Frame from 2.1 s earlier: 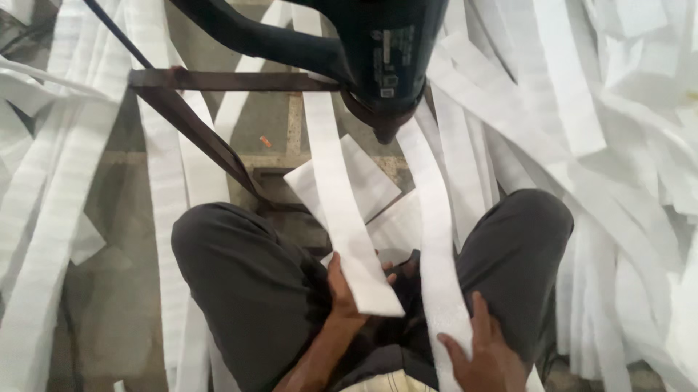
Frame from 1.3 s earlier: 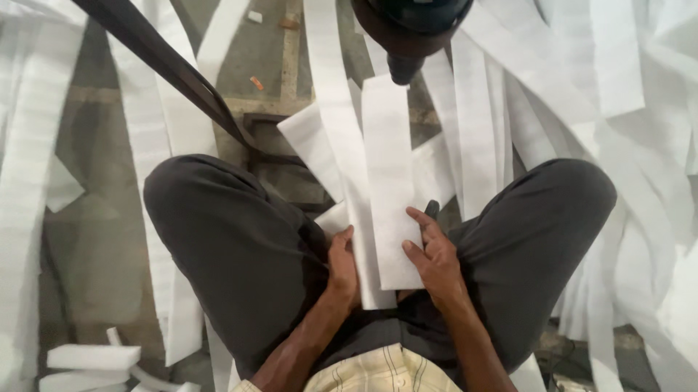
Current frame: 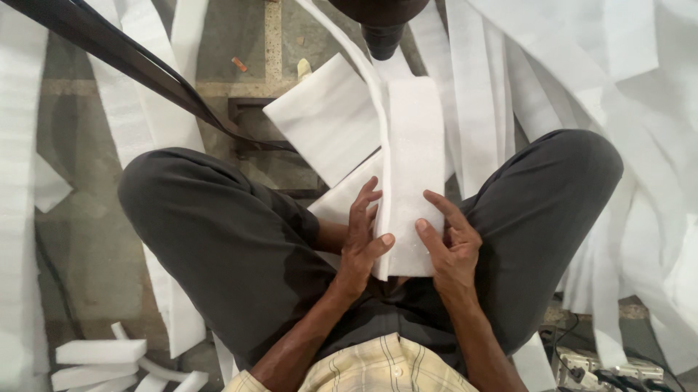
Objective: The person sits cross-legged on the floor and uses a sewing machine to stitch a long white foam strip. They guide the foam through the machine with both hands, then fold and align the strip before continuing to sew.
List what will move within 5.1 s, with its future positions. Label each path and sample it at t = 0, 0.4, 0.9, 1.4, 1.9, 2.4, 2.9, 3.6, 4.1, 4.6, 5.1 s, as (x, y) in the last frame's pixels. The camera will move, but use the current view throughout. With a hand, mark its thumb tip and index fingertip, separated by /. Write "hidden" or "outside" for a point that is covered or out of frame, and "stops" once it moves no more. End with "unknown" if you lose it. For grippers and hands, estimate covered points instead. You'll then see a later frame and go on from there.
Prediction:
long white foam strip: (382, 125) (344, 126) (365, 137) (376, 140) (375, 146) (374, 143) (369, 141) (353, 128) (367, 87) (366, 99) (347, 138)
long white foam strip: (416, 152) (478, 142) (406, 152) (410, 154) (410, 159) (408, 156) (406, 158) (398, 153) (406, 120) (396, 133) (392, 158)
left hand: (390, 239)/(380, 192) (360, 222)/(318, 185) (374, 252)/(365, 212) (381, 250)/(370, 201) (383, 246)/(370, 198) (385, 247)/(367, 198) (385, 249)/(362, 199) (328, 223)/(362, 184) (307, 137)/(371, 93) (331, 107)/(362, 77) (382, 219)/(358, 188)
right hand: (421, 222)/(427, 196) (460, 216)/(477, 193) (403, 235)/(406, 208) (412, 232)/(417, 205) (410, 231)/(415, 204) (410, 233)/(414, 204) (407, 235)/(410, 203) (403, 215)/(401, 184) (411, 123)/(417, 84) (400, 115)/(402, 82) (387, 219)/(387, 187)

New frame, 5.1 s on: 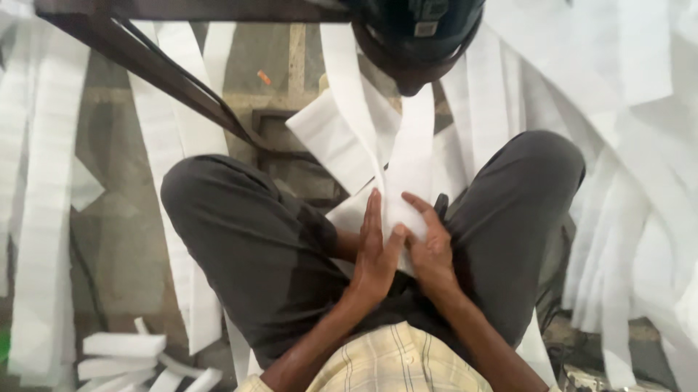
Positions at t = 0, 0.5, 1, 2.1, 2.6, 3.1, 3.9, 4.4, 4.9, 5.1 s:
long white foam strip: (368, 147) (363, 148) (389, 147) (348, 139) (399, 150) (412, 163) (403, 158) (398, 152) (407, 124) (418, 119)
long white foam strip: (411, 169) (407, 164) (433, 180) (417, 150) (437, 186) (445, 197) (438, 192) (431, 193) (453, 178) (468, 156)
left hand: (398, 228)/(376, 197) (397, 241)/(375, 209) (410, 270)/(394, 223) (388, 221)/(387, 201) (397, 202)/(389, 167) (419, 238)/(396, 176) (420, 247)/(397, 180) (411, 235)/(391, 178) (343, 140)/(405, 103) (336, 81)/(414, 44)
right hand: (403, 228)/(404, 197) (398, 242)/(395, 210) (432, 252)/(420, 231) (418, 248)/(408, 230) (433, 281)/(425, 250) (445, 219)/(450, 179) (444, 212)/(444, 173) (436, 203)/(434, 170) (450, 121)/(447, 91) (461, 62)/(459, 56)

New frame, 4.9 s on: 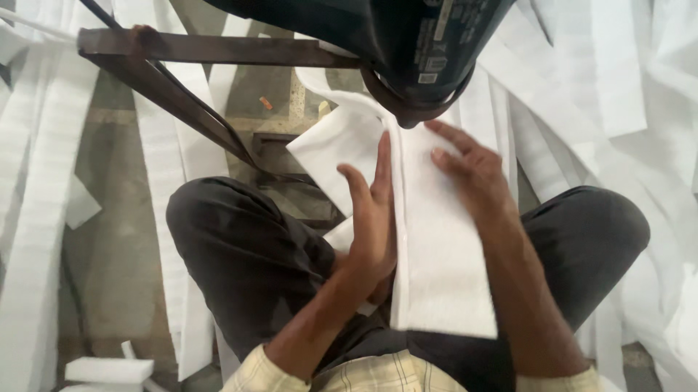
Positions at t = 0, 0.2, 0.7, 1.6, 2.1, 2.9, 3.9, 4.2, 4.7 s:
long white foam strip: (395, 158) (405, 154) (381, 154) (371, 169) (408, 196) (401, 218) (389, 216) stops
long white foam strip: (436, 207) (450, 187) (419, 207) (418, 227) (457, 233) (457, 252) (442, 251) stops
left hand: (338, 172)/(393, 139) (333, 121)/(402, 89) (400, 196)/(384, 161) (406, 230)/(373, 193) (418, 219)/(388, 186) (432, 284)/(389, 230) (409, 256)/(385, 221) (409, 260)/(386, 223) (423, 270)/(390, 229)
right hand: (433, 156)/(431, 129) (442, 105)/(440, 99) (420, 173)/(410, 156) (410, 195)/(395, 178) (472, 258)/(458, 202) (461, 243)/(449, 209) (445, 255)/(437, 213) (446, 250)/(442, 212) (442, 248)/(438, 212)

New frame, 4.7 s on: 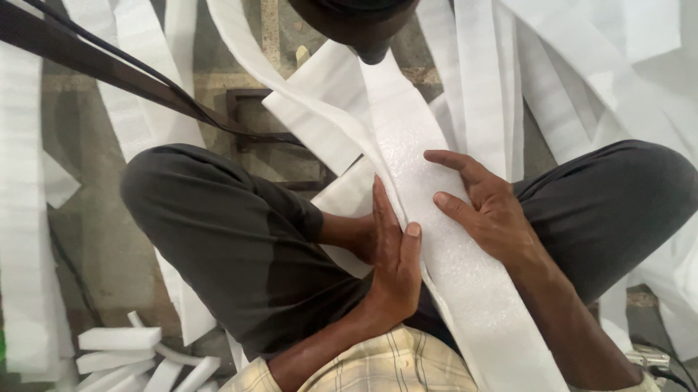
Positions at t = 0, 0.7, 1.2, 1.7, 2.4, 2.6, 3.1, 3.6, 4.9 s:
long white foam strip: (376, 163) (372, 157) (379, 134) (406, 141) (389, 95) (387, 102) (389, 145) (393, 157) (396, 177)
long white foam strip: (431, 201) (426, 196) (449, 181) (496, 161) (478, 208) (483, 221) (465, 226) (466, 228) (457, 224)
left hand: (415, 224)/(378, 181) (403, 221)/(372, 173) (334, 177)/(361, 107) (309, 53)/outside (431, 137)/(393, 100) (429, 141)/(390, 109) (395, 201)/(388, 156) (392, 168)/(374, 149) (434, 227)/(384, 170)
right hand: (436, 198)/(430, 158) (430, 193)/(426, 152) (437, 137)/(437, 95) (447, 9)/outside (441, 123)/(435, 98) (438, 130)/(430, 105) (447, 156)/(423, 145) (467, 185)/(442, 174) (452, 206)/(446, 156)

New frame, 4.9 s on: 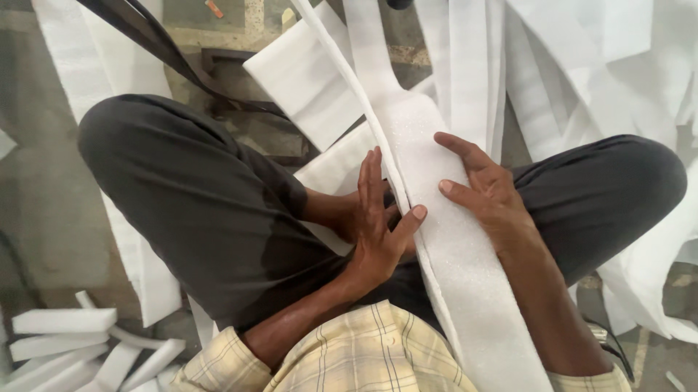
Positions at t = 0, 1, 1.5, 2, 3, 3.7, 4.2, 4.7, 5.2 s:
long white foam strip: (386, 158) (383, 139) (406, 93) (353, 38) (373, 110) (372, 142) (397, 160) (393, 158) (403, 166)
long white foam strip: (444, 207) (435, 190) (481, 148) (437, 170) (431, 201) (431, 196) (449, 204) stops
left hand: (421, 209)/(374, 151) (385, 192)/(371, 134) outside (380, 85)/(353, 47) (410, 153)/(374, 121) (375, 142)/(353, 119) (419, 197)/(387, 147) (423, 198)/(380, 151) (431, 225)/(385, 164)
right hand: (441, 188)/(437, 139) (427, 159)/(426, 108) outside (407, 81)/(411, 33) (412, 152)/(417, 110) (439, 215)/(430, 171) (453, 199)/(442, 169) (454, 179)/(456, 138) (447, 190)/(439, 165)

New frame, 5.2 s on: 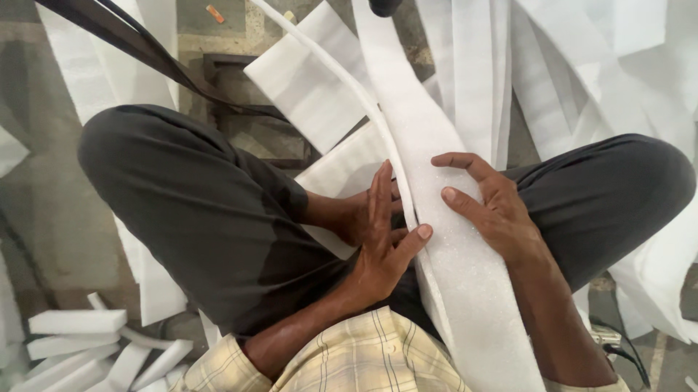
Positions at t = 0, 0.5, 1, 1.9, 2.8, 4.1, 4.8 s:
long white foam strip: (398, 169) (396, 169) (387, 160) (392, 120) (370, 113) (388, 147) (404, 167)
long white foam strip: (447, 207) (444, 207) (434, 204) (474, 158) (426, 193) (437, 198) (470, 201)
left hand: (426, 229)/(381, 167) (422, 227)/(384, 172) (418, 222)/(379, 166) (282, 49)/outside (406, 169)/(372, 124) (394, 155)/(372, 127) (434, 216)/(388, 151)
right hand: (442, 194)/(435, 168) (439, 192)/(433, 164) (431, 192)/(423, 162) (430, 9)/outside (412, 154)/(408, 126) (453, 267)/(441, 231) (476, 175)/(470, 133)

